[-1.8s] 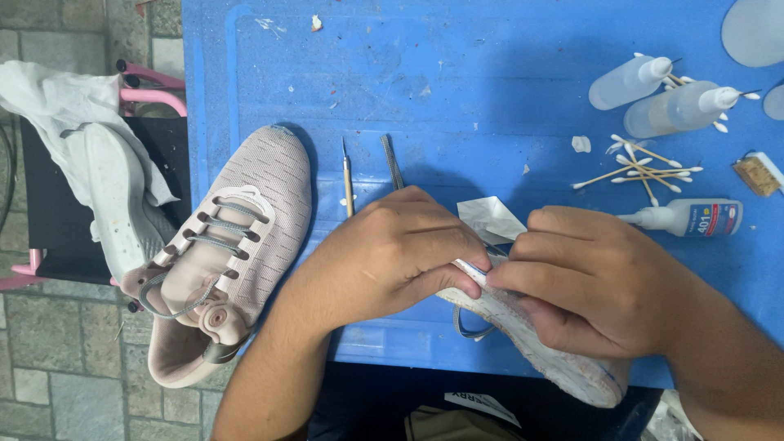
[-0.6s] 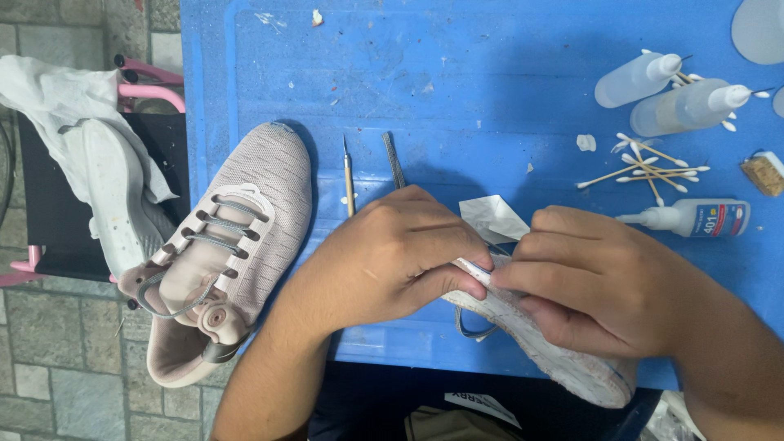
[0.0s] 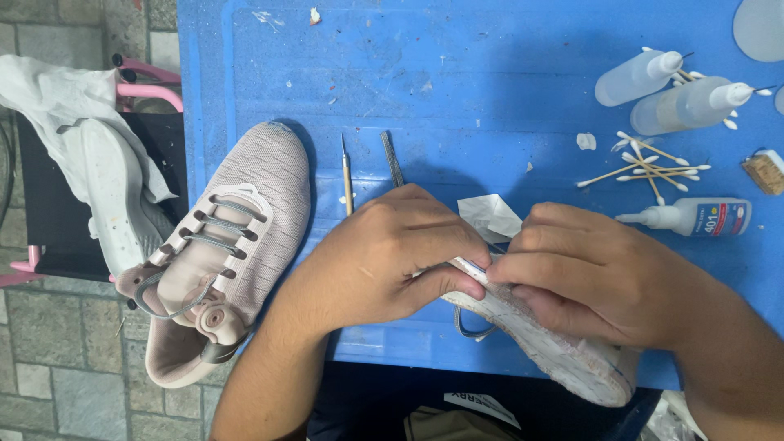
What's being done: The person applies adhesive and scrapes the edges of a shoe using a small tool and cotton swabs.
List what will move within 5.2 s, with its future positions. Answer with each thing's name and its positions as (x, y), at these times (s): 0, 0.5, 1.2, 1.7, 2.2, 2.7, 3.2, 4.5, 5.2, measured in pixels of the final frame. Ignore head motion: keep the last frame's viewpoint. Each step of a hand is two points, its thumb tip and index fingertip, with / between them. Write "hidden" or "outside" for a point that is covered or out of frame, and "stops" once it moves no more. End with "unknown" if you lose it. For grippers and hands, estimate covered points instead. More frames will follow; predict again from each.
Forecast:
pink knit sneaker without sole, with paper tag: (521, 316) (531, 309) (401, 166) (434, 185) stops
small yellow-handled blade: hidden (559, 241) (535, 239) (519, 238) hidden hidden hidden hidden hidden
left hand: (485, 296)/(483, 270) (486, 293)/(479, 257) (396, 260)/(384, 232) (438, 227)/(385, 169) (424, 206)/(439, 155) (418, 217)/(482, 202) stops
right hand: (513, 300)/(489, 274) (543, 277)/(521, 235) (576, 230)/(580, 207) (500, 250)/(493, 233) (500, 241)/(492, 224) (484, 268)/(477, 250) (482, 264)/(473, 247) (478, 283)/(463, 267) (471, 315)/(455, 292)

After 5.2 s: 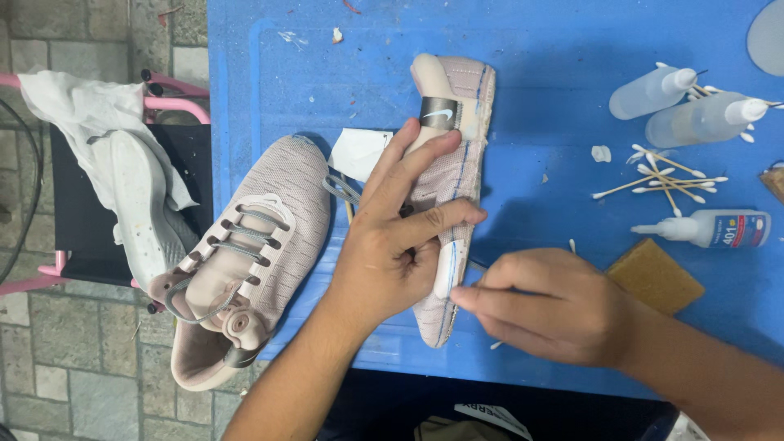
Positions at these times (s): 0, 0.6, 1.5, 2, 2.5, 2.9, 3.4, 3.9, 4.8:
pink knit sneaker without sole, with paper tag: (445, 194) (446, 191) (446, 191) (447, 191) (443, 192) (444, 190) (452, 209) (389, 277) (453, 214)
small yellow-handled blade: hidden hidden hidden hidden (457, 285) (492, 268) (536, 248) (575, 233) (540, 231)
left hand: (426, 229)/(485, 211) (426, 231)/(484, 210) (424, 235)/(486, 211) (423, 235)/(484, 210) (419, 238)/(479, 214) (421, 235)/(479, 210) (430, 196)/(397, 119) (409, 313)/(398, 256) (437, 316)/(426, 279)
right hand: (474, 320)/(458, 297) (480, 289)/(467, 273) (477, 299)/(472, 283) (483, 302)/(471, 288) (480, 296)/(469, 281) (477, 309)/(470, 297) (513, 254)/(515, 242) (549, 236)/(541, 240) (490, 257)/(519, 240)

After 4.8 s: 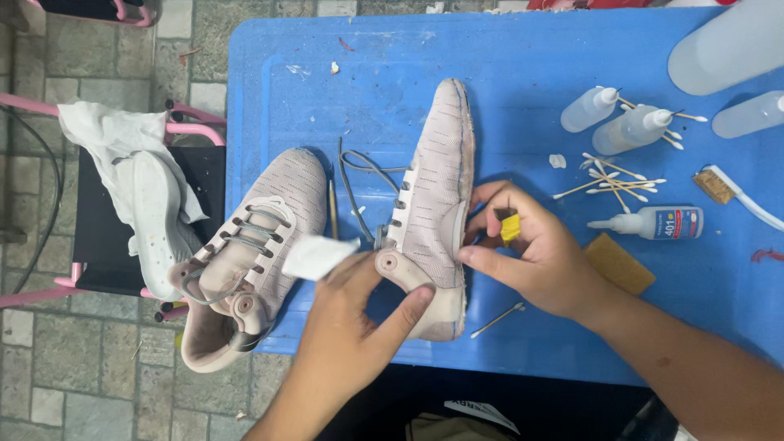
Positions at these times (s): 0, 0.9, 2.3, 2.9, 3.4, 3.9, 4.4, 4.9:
pink knit sneaker without sole, with paper tag: (435, 214) (425, 204) (451, 207) (453, 205) (453, 203) (452, 205) (454, 203) (448, 201)
small yellow-handled blade: (510, 228) (505, 233) (531, 217) (496, 236) (501, 222) (498, 229) (501, 226) (488, 241)
left hand: (422, 298)/(413, 270) (414, 256)/(435, 225) (445, 208)/(454, 203) (449, 216)/(457, 205) (449, 217)/(457, 206) (449, 218)/(456, 209) (449, 218)/(457, 207) (445, 212)/(455, 204)
right hand: (469, 253)/(493, 236) (452, 269)/(484, 240) (517, 216)/(525, 198) (484, 235)/(491, 222) (484, 222)/(493, 208) (480, 231)/(488, 213) (482, 225)/(490, 209) (474, 249)/(476, 234)

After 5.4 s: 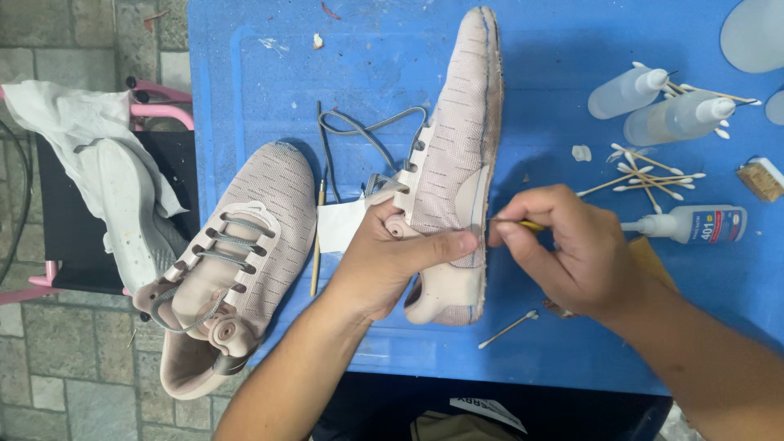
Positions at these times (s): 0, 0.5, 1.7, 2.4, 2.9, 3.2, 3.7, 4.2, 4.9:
pink knit sneaker without sole, with paper tag: (453, 178) (454, 178) (450, 175) (442, 167) (426, 150) (434, 148) (438, 148) (431, 137) (434, 134)
small yellow-handled blade: (527, 224) (509, 260) (510, 259) (510, 249) (516, 235) (503, 254) (504, 250) (515, 240) (476, 241)
left hand: (466, 240)/(465, 201) (458, 230)/(464, 203) (460, 225)/(462, 212) (452, 209)/(459, 194) (450, 247)/(439, 259) (446, 225)/(447, 229) (449, 222)/(455, 219) (461, 248)/(454, 206) (451, 217)/(441, 182)
right hand: (505, 231)/(512, 218) (486, 270)/(493, 257) (493, 266)/(497, 247) (489, 264)/(494, 242) (497, 241)/(503, 224) (487, 256)/(490, 238) (486, 250)/(492, 236) (498, 247)/(502, 230) (486, 248)/(490, 234)

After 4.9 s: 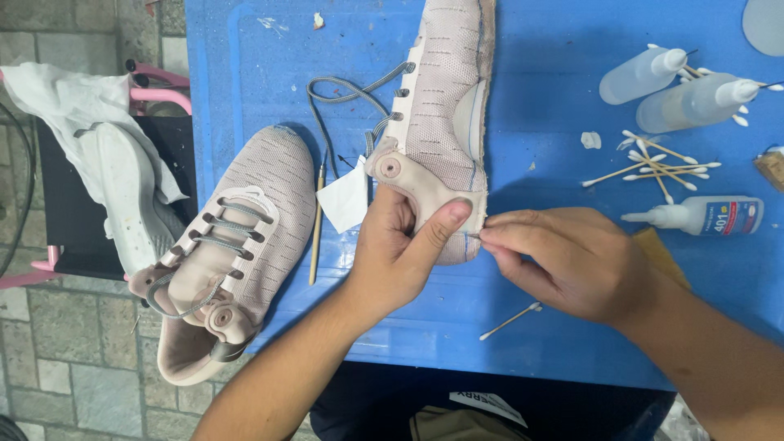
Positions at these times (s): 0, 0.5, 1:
pink knit sneaker without sole, with paper tag: (441, 125) (452, 126) (437, 175)
small yellow-handled blade: (483, 236) (478, 248) (561, 217)
left hand: (457, 211)/(447, 175) (462, 215)/(451, 181) (440, 279)/(436, 243)
right hand: (493, 244)/(498, 230) (495, 251)/(497, 237) (521, 225)/(528, 213)

